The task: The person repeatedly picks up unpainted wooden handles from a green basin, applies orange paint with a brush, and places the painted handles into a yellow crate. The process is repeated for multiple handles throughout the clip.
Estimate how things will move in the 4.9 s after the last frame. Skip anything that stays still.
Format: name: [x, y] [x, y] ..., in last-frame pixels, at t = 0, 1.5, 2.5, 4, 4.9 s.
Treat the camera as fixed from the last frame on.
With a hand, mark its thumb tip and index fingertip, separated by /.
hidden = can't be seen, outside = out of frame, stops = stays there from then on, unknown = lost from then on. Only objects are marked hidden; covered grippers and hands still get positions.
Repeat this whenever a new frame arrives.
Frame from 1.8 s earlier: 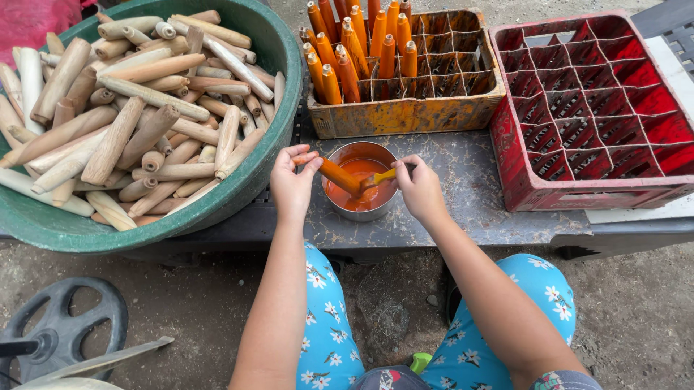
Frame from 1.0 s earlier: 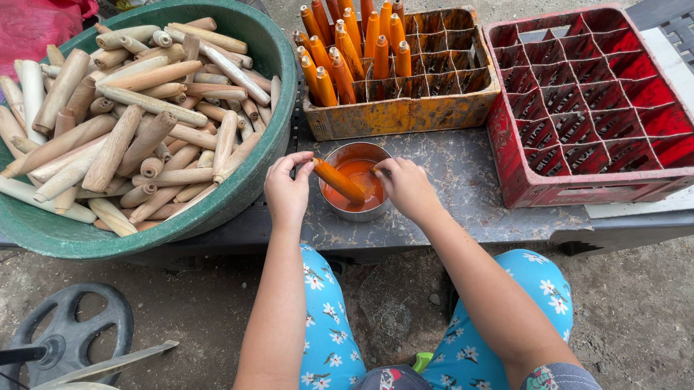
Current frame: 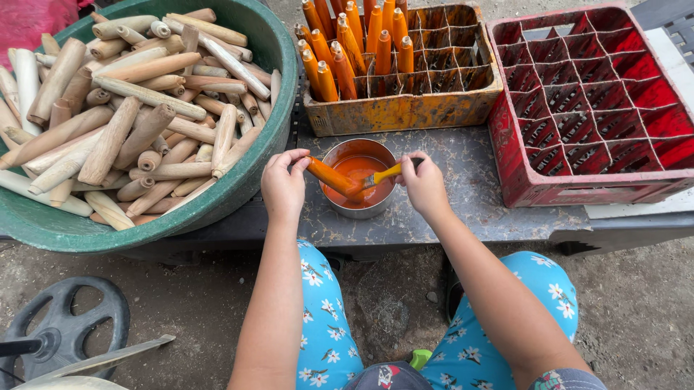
orange painted wooden handle: [334, 179] [343, 171] [345, 171] outside outside
yellow paintbrush: [388, 173] [383, 165] [399, 163] [395, 178] [388, 162]
left hand: [307, 159]/[305, 152] [310, 156]/[311, 137] [310, 160]/[310, 140] outside outside
right hand: [404, 156]/[400, 161] [414, 149]/[406, 155] [413, 150]/[412, 153] [390, 181]/[392, 173] [397, 163]/[398, 156]

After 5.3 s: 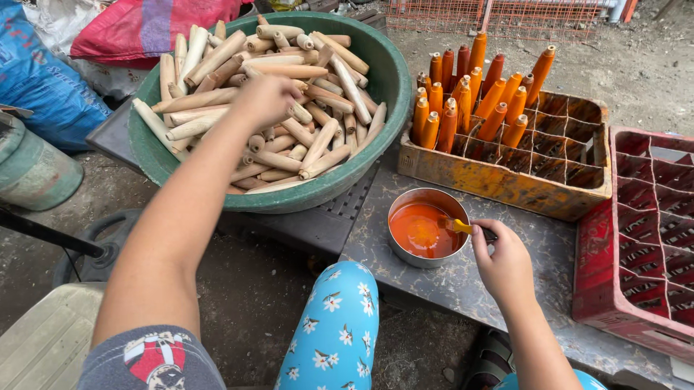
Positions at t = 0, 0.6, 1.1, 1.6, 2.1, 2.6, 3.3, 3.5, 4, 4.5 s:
yellow paintbrush: [462, 226] [454, 226] [453, 226] [457, 228] [460, 220] [441, 220] [437, 236] [470, 223] [455, 222] [455, 222]
tapered wooden handle: [320, 144] [320, 144] [313, 147] [333, 109] [384, 176] [392, 223] [387, 203] [400, 210] [406, 215] [405, 214]
left hand: [294, 101]/[297, 96] [312, 159]/[298, 172] [317, 164]/[316, 163] [290, 143]/[315, 139] [350, 160]/[360, 158] [386, 198]/[379, 196] [378, 184]/[377, 177] [389, 190]/[390, 182] [393, 194]/[395, 184] [388, 193]/[390, 186]
right hand: [474, 229]/[475, 223] [465, 229]/[468, 222] [465, 227]/[467, 222] [467, 229]/[469, 223] [471, 222]/[475, 217] [444, 232]/[444, 221] [452, 233]/[448, 229] [510, 217]/[496, 220] [480, 217]/[474, 218] [485, 215]/[477, 218]

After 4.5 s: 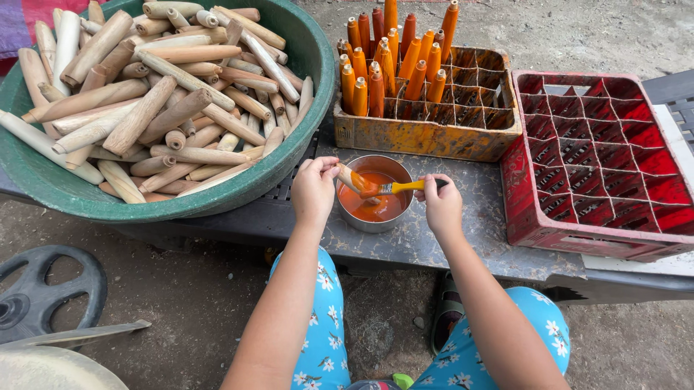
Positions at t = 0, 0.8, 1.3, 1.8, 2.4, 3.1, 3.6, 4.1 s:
yellow paintbrush: [403, 186] [377, 197] [429, 182] [403, 184] [402, 193] [402, 184] [405, 182] [416, 176]
tapered wooden handle: [357, 183] [345, 160] [358, 187] [355, 186] [356, 184] [359, 184] [360, 185] [369, 187]
left hand: [337, 168]/[336, 161] [329, 157]/[323, 152] [339, 165]/[337, 160] [340, 167]/[332, 166] [337, 166]/[328, 167] [344, 166]/[337, 166] [350, 167]/[347, 165] [358, 167]/[356, 162]
right hand: [428, 174]/[422, 179] [383, 208]/[380, 199] [458, 169]/[448, 174] [430, 179]/[422, 180] [414, 186]/[418, 188] [433, 176]/[423, 179] [429, 176]/[423, 177] [452, 169]/[441, 171]

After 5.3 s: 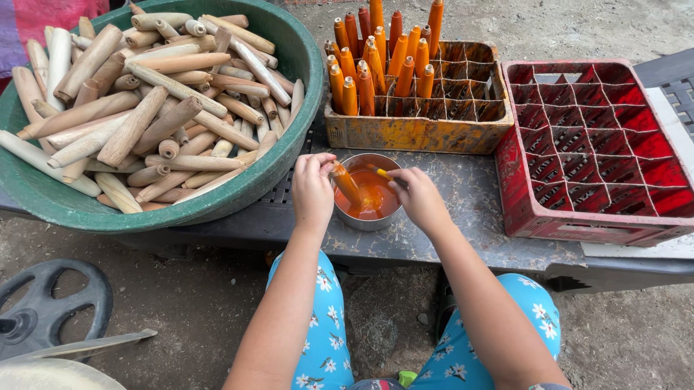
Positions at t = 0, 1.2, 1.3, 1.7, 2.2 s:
yellow paintbrush: [383, 173] [415, 164] [411, 164] [408, 166] [403, 183]
right hand: [391, 185]/[392, 175] [458, 155]/[441, 159] [453, 156]/[436, 160] [451, 156]/[435, 161] [423, 172]/[419, 176]

